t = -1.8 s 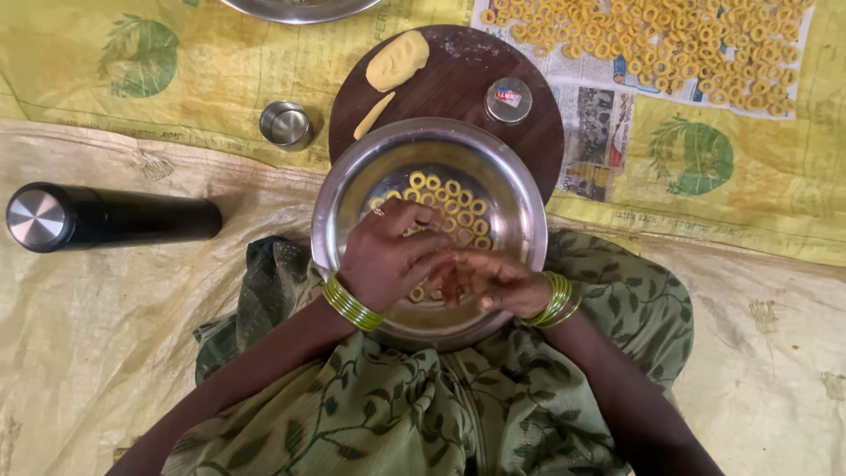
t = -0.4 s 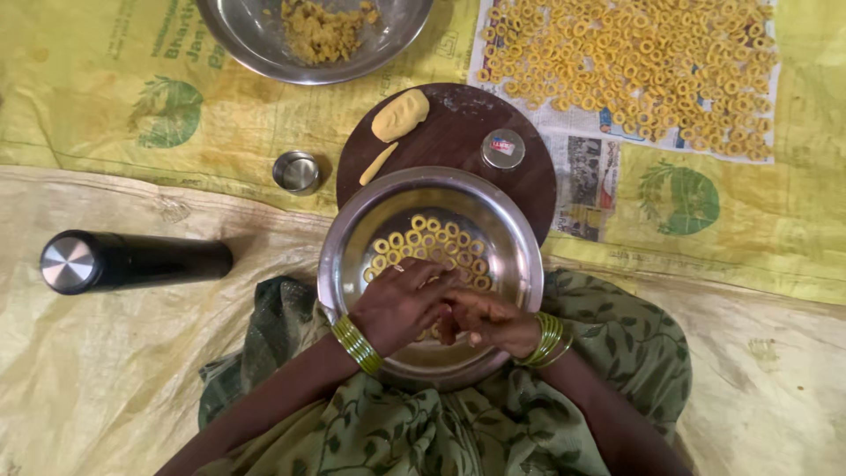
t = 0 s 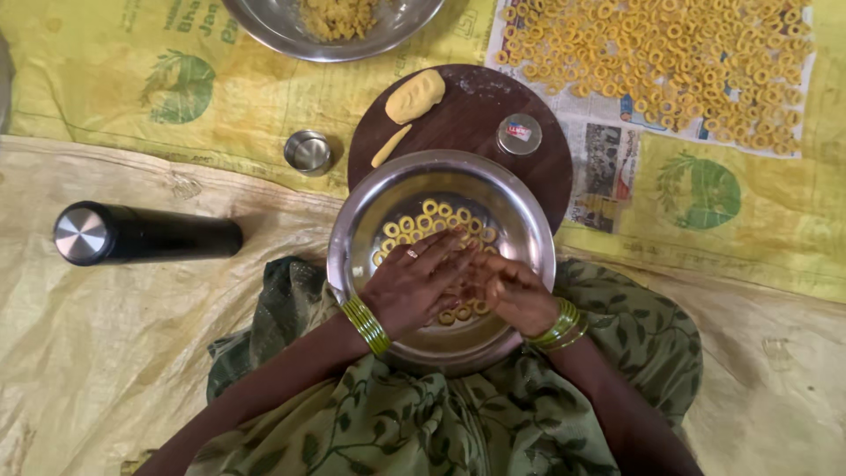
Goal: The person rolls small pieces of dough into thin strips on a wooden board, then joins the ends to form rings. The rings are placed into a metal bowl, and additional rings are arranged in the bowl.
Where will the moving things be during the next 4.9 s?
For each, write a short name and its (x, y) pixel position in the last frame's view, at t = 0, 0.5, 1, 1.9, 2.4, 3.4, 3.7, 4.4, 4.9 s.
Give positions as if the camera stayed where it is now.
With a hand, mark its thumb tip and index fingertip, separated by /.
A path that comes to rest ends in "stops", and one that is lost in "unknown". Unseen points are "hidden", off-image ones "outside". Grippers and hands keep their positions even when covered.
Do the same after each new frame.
left hand: (459, 304)/(474, 245) (449, 284)/(454, 226) (429, 288)/(459, 247) (461, 282)/(479, 245) (463, 284)/(472, 266) (441, 273)/(455, 245) (439, 275)/(452, 240) (440, 270)/(441, 216) (434, 269)/(429, 210)
right hand: (496, 285)/(468, 259) (494, 256)/(482, 254) (489, 264)/(478, 251) (491, 265)/(480, 255) (476, 279)/(462, 269) (494, 247)/(484, 253) (485, 248)/(470, 246) (493, 249)/(479, 235) (494, 251)/(484, 237)

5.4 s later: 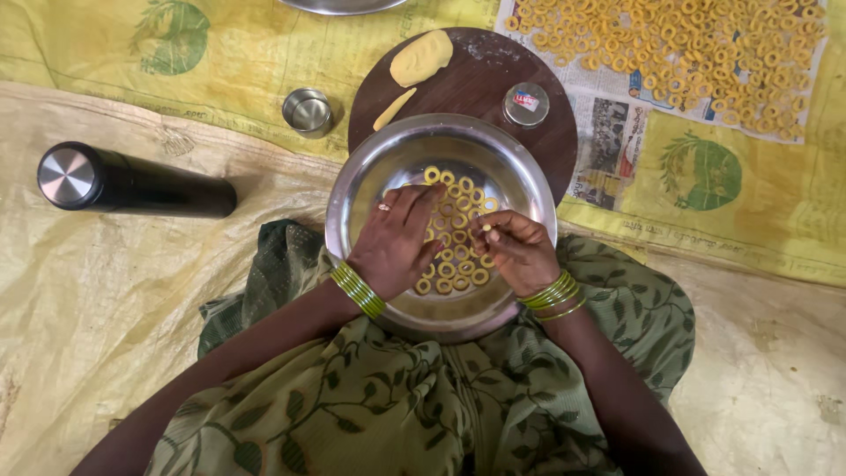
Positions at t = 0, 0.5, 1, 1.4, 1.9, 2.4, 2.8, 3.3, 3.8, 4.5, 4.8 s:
left hand: (438, 244)/(438, 183) (439, 247)/(439, 186) (440, 246)/(442, 188) (440, 247)/(442, 188) (436, 260)/(451, 206) (436, 263)/(453, 213) (436, 261)/(453, 213) (435, 261)/(450, 211) (433, 260)/(448, 210) (429, 268)/(446, 223) (426, 268)/(443, 219)
right hand: (493, 232)/(484, 221) (494, 238)/(493, 223) (510, 224)/(501, 229) (498, 231)/(492, 227) (497, 231)/(493, 211) (498, 230)/(490, 228) (495, 235)/(487, 218) (493, 240)/(495, 231) (497, 227)/(486, 226) (476, 257)/(479, 250) (478, 256)/(486, 261)

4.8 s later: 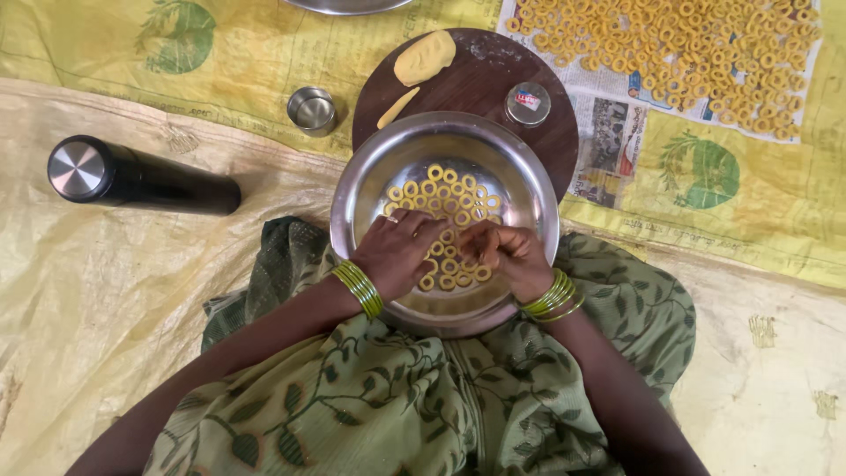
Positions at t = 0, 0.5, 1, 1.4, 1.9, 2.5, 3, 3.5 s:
steel bowl of dough rings: (446, 223) (446, 223) (446, 223) (437, 230) (512, 201) (668, 156) (713, 147) (713, 147)
left hand: (428, 269)/(446, 220) (421, 258)/(435, 216) (376, 216)/(342, 168) (356, 234)/(343, 228) (421, 198)/(419, 196) (581, 188)/(582, 180) (548, 206)/(554, 212) (552, 190)/(551, 201)
right hand: (480, 257)/(488, 262) (485, 235)/(479, 224) (504, 219)/(489, 225) (501, 226)/(489, 225) (639, 234)/(630, 229) (554, 243)/(554, 239) (549, 214)/(552, 197) (575, 199)/(562, 196)

